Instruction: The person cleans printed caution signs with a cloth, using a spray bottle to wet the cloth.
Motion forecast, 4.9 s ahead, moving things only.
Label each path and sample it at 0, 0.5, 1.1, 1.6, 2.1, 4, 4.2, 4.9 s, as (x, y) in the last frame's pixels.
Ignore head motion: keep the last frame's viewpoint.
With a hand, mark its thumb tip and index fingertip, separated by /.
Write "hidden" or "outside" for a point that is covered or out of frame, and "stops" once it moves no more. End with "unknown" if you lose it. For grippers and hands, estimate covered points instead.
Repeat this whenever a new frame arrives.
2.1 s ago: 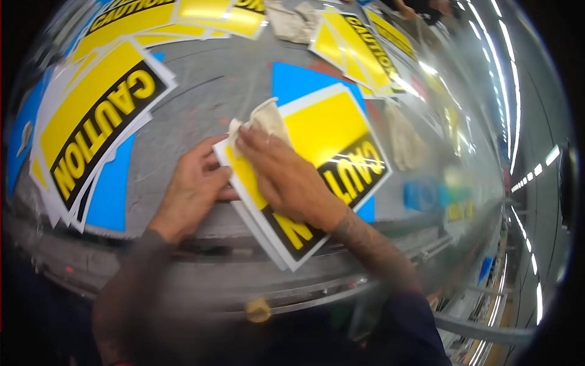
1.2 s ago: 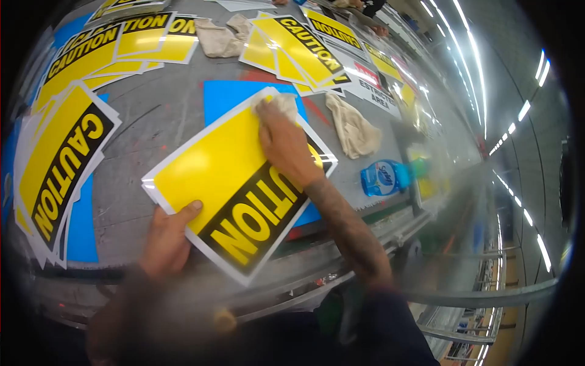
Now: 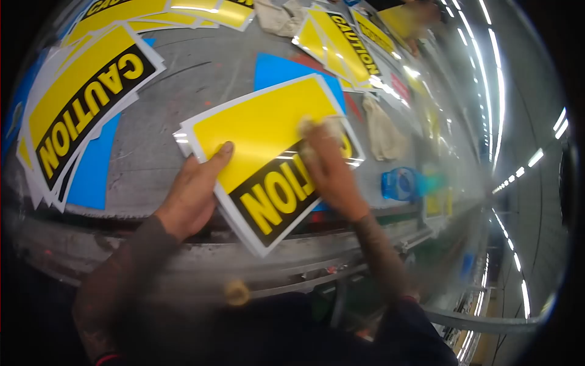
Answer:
cream wiping cloth: (323, 131) (293, 154) (335, 124) (342, 126) (349, 129) (355, 127) (348, 126) (334, 120)
yellow caution sign: (270, 157) (266, 157) (266, 153) (267, 144) (267, 132) (267, 132) (267, 146) (265, 151)
left hand: (230, 144)/(241, 141) (228, 148)/(232, 140) (231, 151)/(229, 140) unknown
right hand: (307, 162)/(306, 133) (277, 200)/(269, 174) (311, 152)/(313, 126) unknown

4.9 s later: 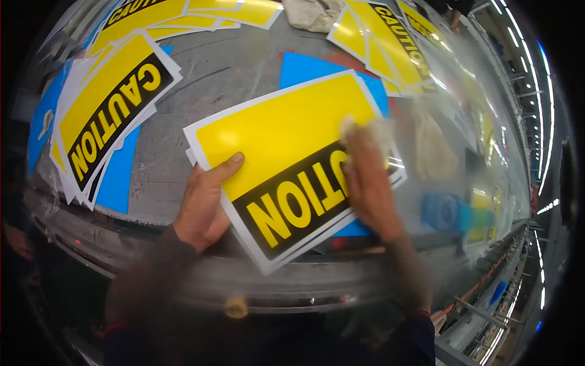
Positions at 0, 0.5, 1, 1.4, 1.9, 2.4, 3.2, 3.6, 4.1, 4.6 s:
cream wiping cloth: (368, 135) (388, 144) (361, 185) (333, 209) (342, 171) (378, 140) (372, 132) (362, 185) (383, 171) (381, 150)
yellow caution sign: (291, 165) (296, 161) (303, 160) (302, 161) (301, 163) (298, 159) (298, 163) (313, 154) (123, 92) (104, 106)
left hand: (240, 156)/(246, 142) (246, 161)/(243, 141) (249, 164)/(245, 144) (249, 163)/(244, 144) (250, 165)/(244, 144) (251, 165)/(242, 140) (252, 166)/(247, 145) (253, 155)/(255, 135) (59, 125)/(49, 121) (192, 168)/(164, 135)
right hand: (342, 173)/(343, 140) (356, 168)/(361, 140) (345, 211)/(353, 180) (328, 235)/(327, 208) (337, 211)/(334, 178) (340, 177)/(342, 144) (339, 160)/(349, 129) (355, 203)/(348, 178) (396, 178)/(387, 168) (372, 186)/(371, 157)

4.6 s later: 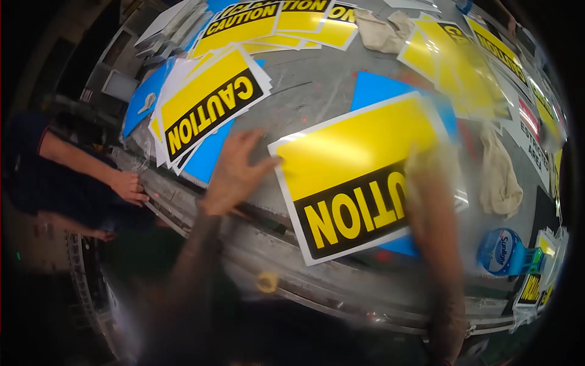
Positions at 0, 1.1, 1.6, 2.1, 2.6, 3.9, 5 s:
cream wiping cloth: (433, 165) hidden hidden (435, 216) (453, 222) (397, 336) (430, 212)
left hand: (268, 156)/(251, 128) (150, 252)/(146, 251) (142, 266)/(137, 262) (95, 348)/(80, 332) (191, 332)/(147, 297) unknown
right hand: (423, 203)/(424, 171) (398, 226)/(403, 194) (405, 204)/(409, 173) (408, 205)/(410, 191) (404, 222)/(419, 189) unknown

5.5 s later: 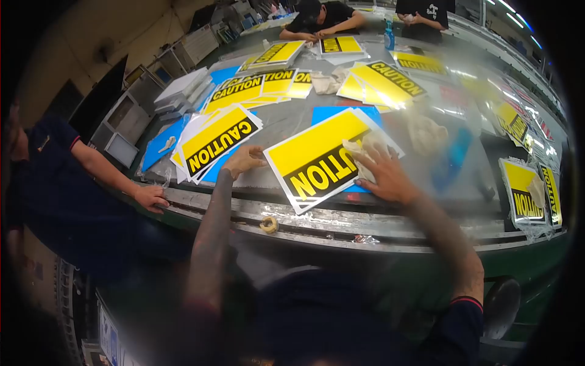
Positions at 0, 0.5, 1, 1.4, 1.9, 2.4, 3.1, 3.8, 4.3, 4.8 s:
cream wiping cloth: (368, 153) (364, 154) (363, 155) (343, 145) (286, 158) (280, 136) (344, 106) (351, 118) (312, 154) (320, 165)
left hand: (266, 163)/(264, 151) (261, 151)/(261, 148) (264, 143)/(265, 142) (280, 160)/(279, 153) (277, 161)/(278, 154) (277, 161)/(278, 157) (278, 162)/(276, 158) (274, 159)/(276, 158) (280, 168)/(285, 165) (283, 170)/(285, 168)
right hand: (358, 182)/(356, 154) (357, 183)/(355, 155) (359, 180)/(354, 155) (339, 168)/(335, 152) (294, 172)/(289, 160) (280, 157)/(275, 145) (337, 124)/(335, 114) (339, 143)/(337, 128) (307, 175)/(299, 154) (329, 172)/(320, 159)

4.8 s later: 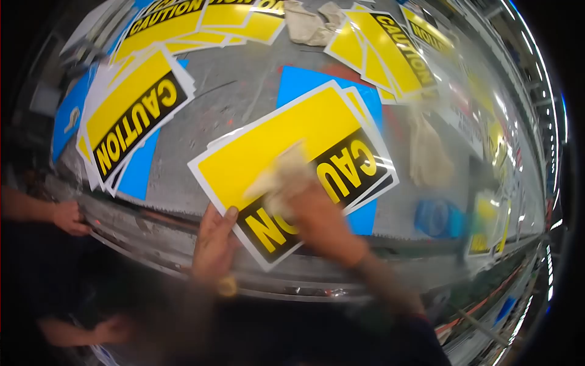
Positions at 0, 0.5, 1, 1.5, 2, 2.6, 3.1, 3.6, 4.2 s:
cream wiping cloth: (286, 178) (336, 157) (324, 193) (329, 195) (376, 165) (330, 140) (284, 176) (308, 199) (388, 140)
yellow caution sign: (291, 169) (291, 168) (294, 170) (298, 167) (299, 165) (279, 174) (286, 172) (293, 169) (128, 108)
left hand: (234, 207)/(234, 188) (234, 208)/(232, 185) (234, 207)/(231, 187) (233, 209)/(226, 189) (243, 207)/(227, 189) (224, 204)/(233, 194) (230, 202)/(240, 190) (249, 219)/(250, 195) (88, 151)/(80, 145)
right hand: (303, 207)/(291, 183) (314, 197)/(305, 177) (331, 223)/(325, 198) (333, 222)/(334, 198) (359, 194)/(363, 165) (302, 184)/(291, 154) (285, 227)/(264, 205) (328, 223)/(317, 201) (388, 177)/(391, 160)

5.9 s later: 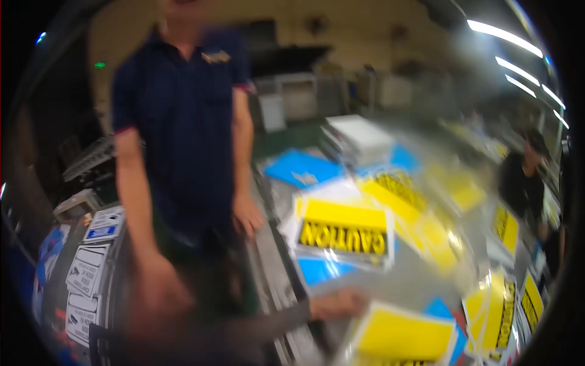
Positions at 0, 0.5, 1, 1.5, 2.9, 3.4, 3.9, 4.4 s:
cream wiping cloth: hidden outside outside outside (379, 339) (403, 365) (360, 353) (436, 355)
yellow caution sign: (402, 340) (400, 346) (402, 348) (399, 347) (399, 351) stops

